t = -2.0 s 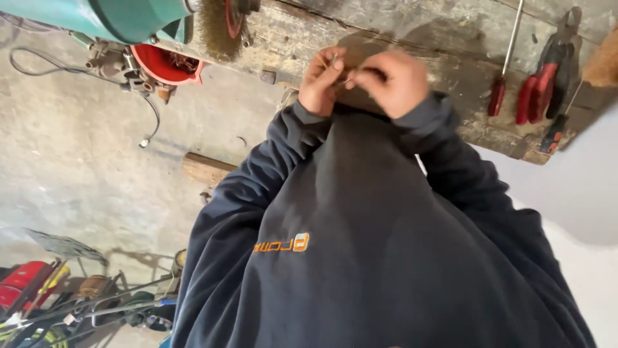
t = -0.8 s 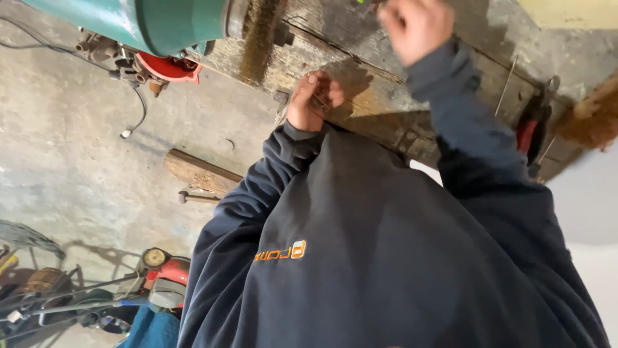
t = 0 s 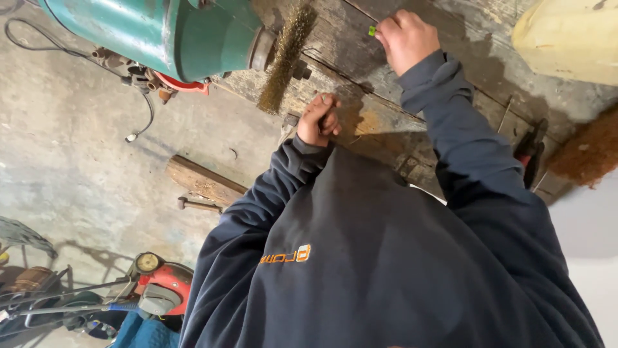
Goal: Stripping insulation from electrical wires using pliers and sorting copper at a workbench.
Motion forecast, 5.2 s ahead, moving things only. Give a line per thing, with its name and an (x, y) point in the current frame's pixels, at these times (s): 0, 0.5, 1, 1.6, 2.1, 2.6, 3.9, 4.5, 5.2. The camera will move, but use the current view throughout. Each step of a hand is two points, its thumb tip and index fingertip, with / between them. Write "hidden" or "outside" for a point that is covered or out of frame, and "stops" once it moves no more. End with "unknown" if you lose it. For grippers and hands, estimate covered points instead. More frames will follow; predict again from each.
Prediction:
short thin copper wire: (325, 120) (330, 112) (323, 123) (322, 123) (321, 123) (326, 104) hidden (314, 82) (302, 102)
short black cable with red leads: hidden hidden outside outside outside (346, 35) (356, 23) stops
left hand: (326, 97)/(335, 104) (320, 88)/(333, 87) (324, 99)/(329, 103) (323, 96)/(329, 101) (321, 96)/(328, 107) (312, 71)/(332, 74) (309, 69)/(326, 79) (303, 74)/(315, 64) (278, 90)/(297, 97)
right hand: (378, 31)/(383, 28) (352, 73)/(358, 78) outside (404, 17)/(405, 9) outside (352, 59)/(362, 56) (445, 25)/(448, 16) (319, 101)/(320, 94) (320, 121)/(324, 104)

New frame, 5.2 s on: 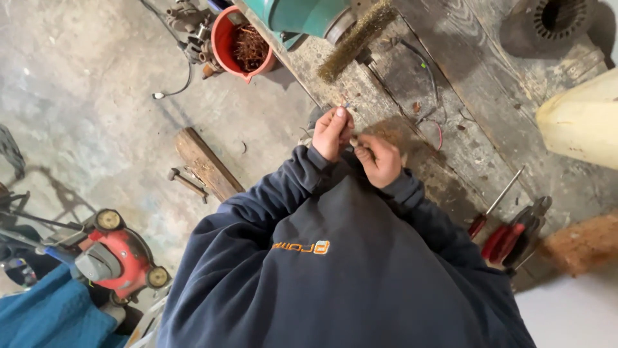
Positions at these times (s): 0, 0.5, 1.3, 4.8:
short thin copper wire: (349, 128) (321, 103) (351, 143) hidden
left hand: (338, 109)/(347, 124) (309, 100)/(330, 110) (317, 98)/(342, 115) unknown
right hand: (353, 149)/(363, 140) (369, 157)/(371, 174) (373, 158)/(381, 162) (310, 178)/(314, 184)

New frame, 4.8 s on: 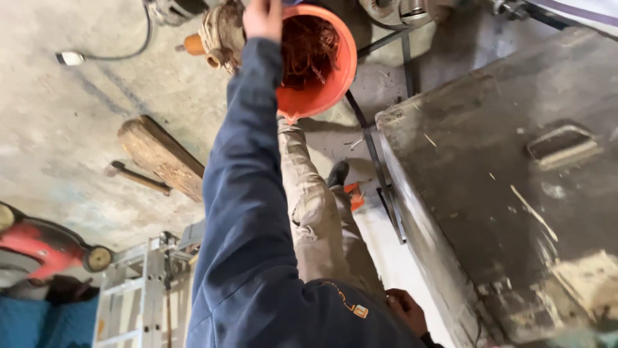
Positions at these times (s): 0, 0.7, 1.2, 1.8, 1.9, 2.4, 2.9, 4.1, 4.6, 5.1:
black-sleeved wire harness with beige connector: hidden hidden outside outside outside (502, 258) outside outside outside outside
crumpled yellowish tape: hidden hidden hidden hidden hidden hidden hidden (531, 344) outside outside
right hand: (390, 297)/(387, 292) (363, 273)/(368, 259) (453, 321)/(454, 308) (472, 324)/(477, 313) (469, 323)/(474, 313) (445, 303)/(448, 290) (463, 317)/(470, 305) outside/(524, 345) outside/(530, 346) outside

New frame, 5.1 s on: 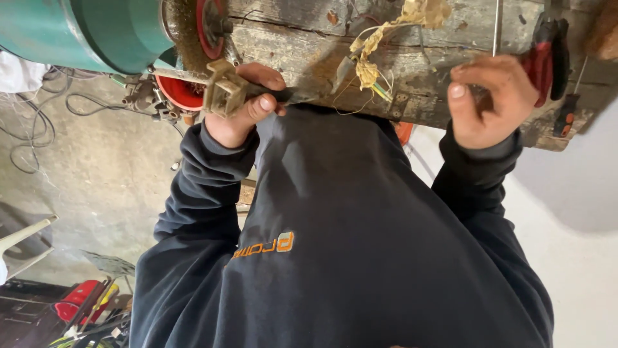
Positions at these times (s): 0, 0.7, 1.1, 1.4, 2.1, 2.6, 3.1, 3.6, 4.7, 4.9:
black-sleeved wire harness with beige connector: (295, 95) (337, 106) (341, 118) (345, 120) (334, 119) (343, 127) (370, 136) (371, 123) (406, 187) (385, 185)
crumpled yellowish tape: (401, 27) (406, 23) (450, 28) (467, 55) (454, 65) (444, 71) (476, 89) (480, 84) (488, 127) (470, 130)
left hand: (269, 103)/(273, 84) (325, 132)/(321, 93) (327, 141)/(319, 121) (330, 139)/(318, 123) (323, 141)/(320, 132) (324, 153)/(312, 146) (303, 171)/(291, 165) (329, 157)/(332, 139) (342, 216)/(328, 202) (315, 199)/(304, 188)
right hand: (451, 84)/(459, 77) (355, 110)/(347, 89) (356, 136)/(374, 105) (379, 105)/(392, 110) (349, 131)/(339, 113) (381, 125)/(379, 122) (423, 126)/(427, 126) (385, 112)/(384, 103) (434, 176)/(441, 175) (412, 170)/(403, 164)

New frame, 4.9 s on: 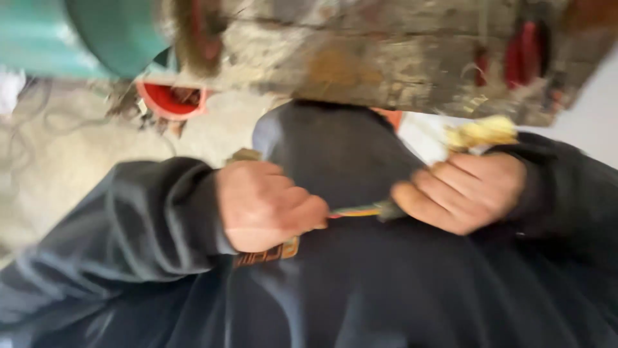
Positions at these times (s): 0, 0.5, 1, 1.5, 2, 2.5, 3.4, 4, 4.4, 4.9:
black-sleeved wire harness with beige connector: (384, 210) (311, 144) (318, 111) (317, 123) (308, 109) (308, 102) (268, 88) (257, 95) (278, 96) (298, 116)
crumpled yellowish tape: (481, 133) (385, 51) (334, 37) (351, 80) (405, 59) (358, 83) (320, 56) (391, 25) (375, 28) (356, 32)
left hand: (309, 222)/(296, 210) (240, 168)/(244, 157) (305, 142)/(301, 95) (325, 151)/(321, 116) (303, 133)/(278, 109) (318, 117)/(305, 109) (286, 88)/(285, 88) (265, 98)/(263, 100) (292, 100)/(285, 91) (297, 134)/(281, 112)
right hand: (417, 179)/(406, 174) (375, 111)/(376, 58) (358, 99)/(343, 66) (343, 102)/(324, 88) (377, 77)/(368, 75) (344, 107)/(334, 76) (390, 58)/(396, 6) (389, 15)/(388, 11) (297, 104)/(293, 56) (326, 112)/(333, 102)

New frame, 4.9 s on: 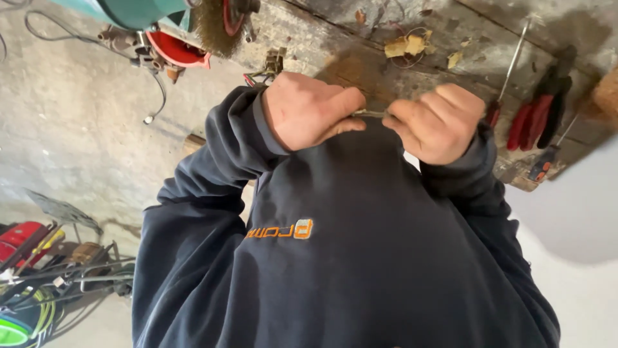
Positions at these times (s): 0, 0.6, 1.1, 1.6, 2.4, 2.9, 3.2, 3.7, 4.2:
black-sleeved wire harness with beige connector: (363, 113) (355, 140) (352, 143) (348, 103) (342, 74) (339, 83) (330, 82) (347, 73) (349, 86)
pliers with red and black handles: (551, 102) (551, 102) (551, 102) (551, 102) (551, 102) (575, 107) (609, 108) (570, 120) (385, 117)
left hand: (360, 130)/(353, 105) (352, 156)/(339, 133) (347, 159)/(339, 134) (346, 118)/(351, 108) (340, 87)/(355, 86) (340, 94)/(350, 76) (335, 92)/(334, 87) (349, 89)/(358, 68) (358, 101)/(359, 89)
right hand: (385, 117)/(399, 110) (418, 147)/(430, 139) (424, 153)/(437, 141) (479, 122)/(470, 91) (522, 116)/(573, 95) (542, 121)/(578, 113) (571, 106)/(598, 91) (474, 137)/(476, 111) (392, 127)/(389, 74)

